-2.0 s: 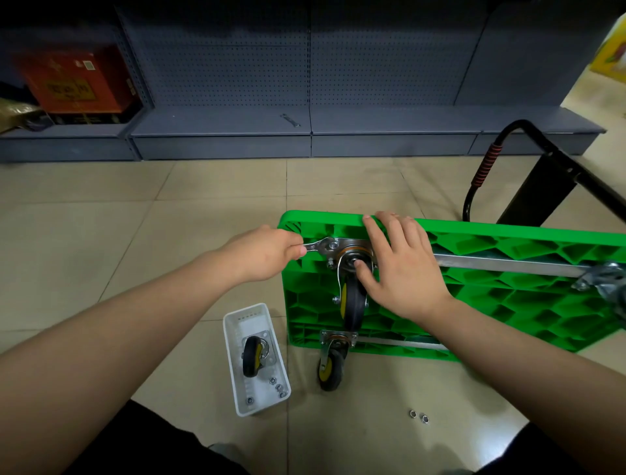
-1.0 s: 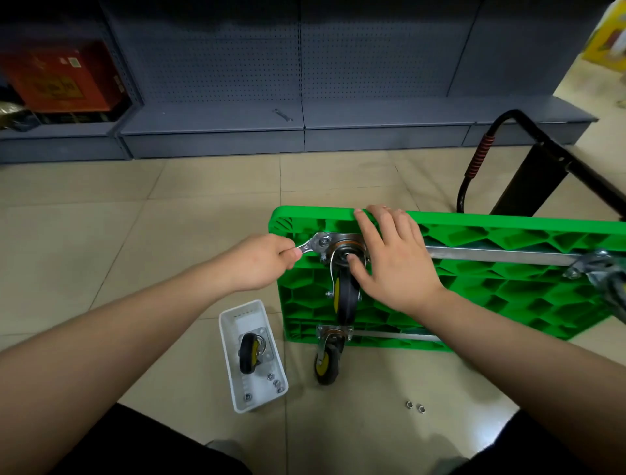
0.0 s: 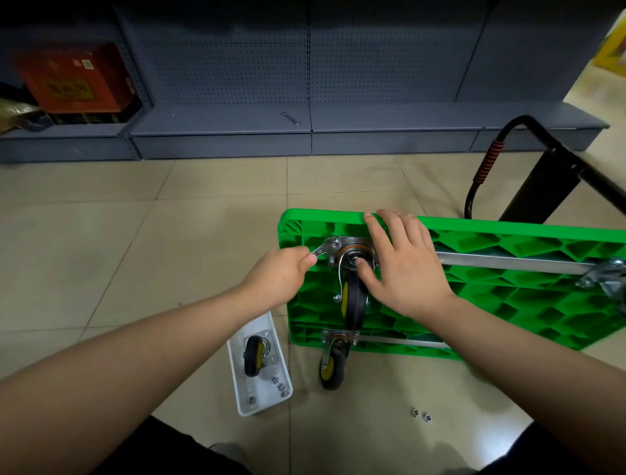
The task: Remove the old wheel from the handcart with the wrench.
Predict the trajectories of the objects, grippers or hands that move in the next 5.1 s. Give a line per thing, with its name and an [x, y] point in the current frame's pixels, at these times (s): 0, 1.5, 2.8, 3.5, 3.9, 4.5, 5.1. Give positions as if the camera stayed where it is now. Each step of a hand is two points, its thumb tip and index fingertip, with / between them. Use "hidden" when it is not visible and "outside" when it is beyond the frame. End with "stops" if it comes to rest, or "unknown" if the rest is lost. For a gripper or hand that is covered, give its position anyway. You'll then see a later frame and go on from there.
silver open-end wrench: [314, 256] [315, 269] [316, 268] [316, 267] [317, 273] [399, 327] [395, 393]
steel hex nut: [335, 244] hidden hidden hidden hidden [438, 302] [440, 413]
left hand: [311, 254]/[298, 274] [338, 236]/[332, 249] [338, 236]/[330, 251] [332, 236]/[335, 251] [339, 241]/[341, 259] [421, 312]/[422, 320] [407, 386]/[407, 393]
right hand: [363, 256]/[377, 215] [365, 255]/[377, 214] [365, 255]/[376, 216] [364, 257]/[376, 216] [367, 252]/[372, 224] [434, 305]/[432, 305] [439, 415]/[440, 414]

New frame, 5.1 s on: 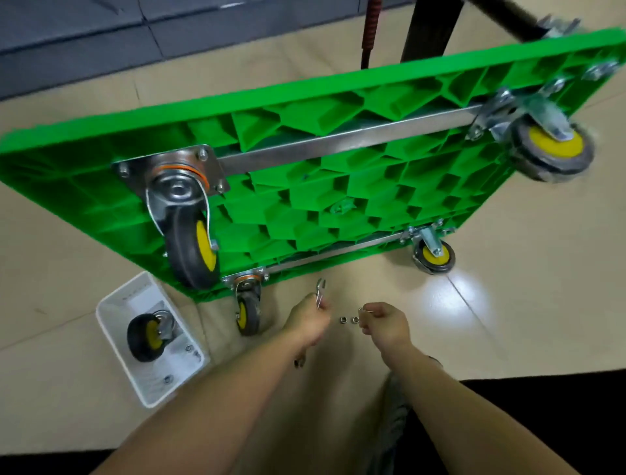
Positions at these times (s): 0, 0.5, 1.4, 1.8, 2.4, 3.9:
silver open-end wrench: [313, 315] [324, 314] [217, 212] [89, 216] [111, 212] [112, 209]
left hand: [323, 304]/[325, 311] [325, 320]/[323, 316] [212, 224]/[208, 267] [80, 222]/[86, 240] [96, 215]/[92, 220] [98, 219]/[44, 238]
right hand: [362, 316]/[363, 315] [368, 322]/[367, 319] [241, 183]/[226, 203] [164, 152]/[158, 152] [176, 155]/[152, 120] [193, 146]/[174, 108]

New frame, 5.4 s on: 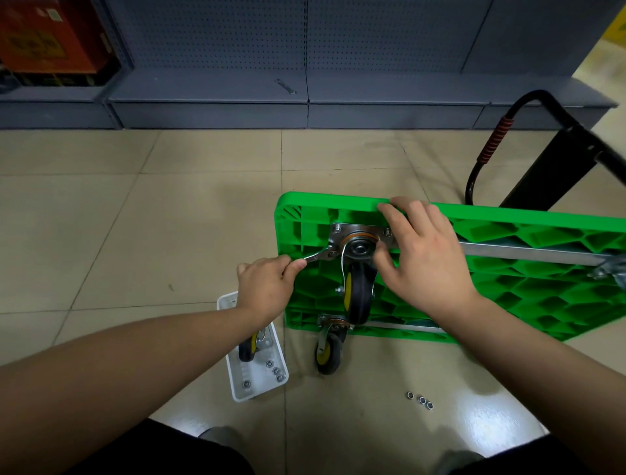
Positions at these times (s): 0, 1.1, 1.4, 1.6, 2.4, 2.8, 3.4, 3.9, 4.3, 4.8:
silver open-end wrench: [305, 261] [304, 265] [300, 250] [302, 249] [306, 251] [301, 252] [324, 275] [306, 273] [302, 256] [305, 247]
left hand: [299, 257]/[282, 281] [303, 264]/[287, 285] [298, 246]/[278, 257] [300, 244]/[281, 248] [299, 249]/[291, 244] [302, 248]/[293, 255] [329, 276]/[332, 296] [311, 272]/[301, 292] [301, 251]/[282, 263] [300, 241]/[291, 239]

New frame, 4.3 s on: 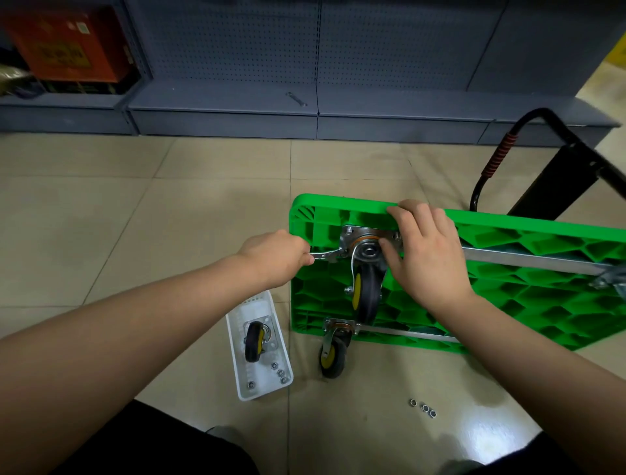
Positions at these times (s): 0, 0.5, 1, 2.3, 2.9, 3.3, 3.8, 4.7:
silver open-end wrench: [312, 257] [316, 248] [318, 248] [320, 262] [331, 279] [314, 259] [319, 244] [308, 232]
left hand: [311, 252]/[293, 262] [311, 242]/[302, 241] [304, 239]/[300, 239] [315, 262]/[305, 274] [334, 280]/[335, 297] [312, 260]/[294, 272] [315, 239]/[305, 238] [315, 227]/[315, 235]

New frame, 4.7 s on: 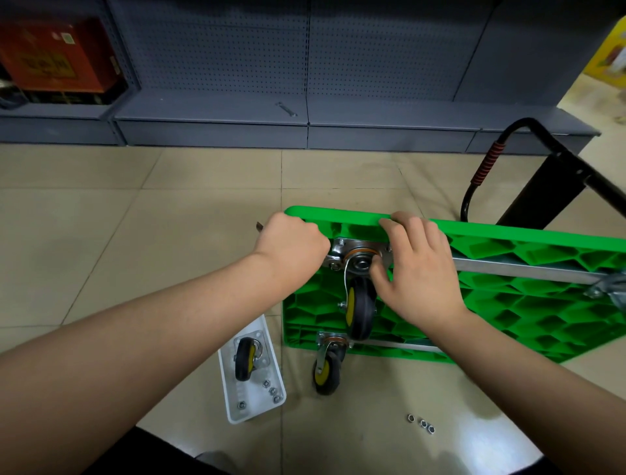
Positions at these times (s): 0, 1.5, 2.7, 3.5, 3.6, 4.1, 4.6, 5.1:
silver open-end wrench: [298, 245] [320, 288] [301, 269] [318, 262] [318, 260] [297, 247] [292, 261] [327, 282]
left hand: [306, 240]/[306, 248] [320, 290]/[315, 311] [304, 269]/[292, 278] [303, 248]/[302, 251] [302, 246]/[300, 248] [300, 248]/[305, 254] [288, 260]/[296, 261] [331, 289]/[327, 306]
right hand: [382, 256]/[392, 223] [382, 256]/[391, 223] [390, 254]/[392, 264] [367, 271]/[351, 284] [367, 270]/[352, 284] [366, 270]/[349, 286] stops

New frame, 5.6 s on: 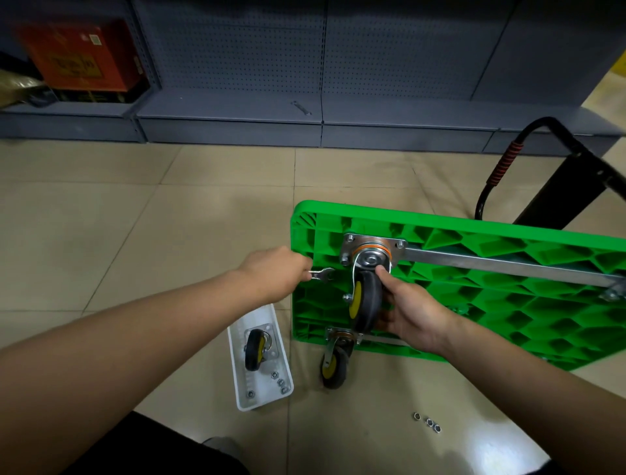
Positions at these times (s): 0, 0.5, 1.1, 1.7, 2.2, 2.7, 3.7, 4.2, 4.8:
silver open-end wrench: [311, 275] [305, 248] [308, 239] [300, 249] [306, 247] [303, 261] [323, 313] [328, 294] [328, 295]
left hand: [308, 271]/[297, 277] [300, 242]/[311, 244] [314, 241]/[322, 241] [298, 250]/[320, 239] [305, 250]/[320, 245] [301, 259]/[311, 255] [334, 294]/[331, 295] [350, 256]/[343, 269] [348, 260]/[343, 266]

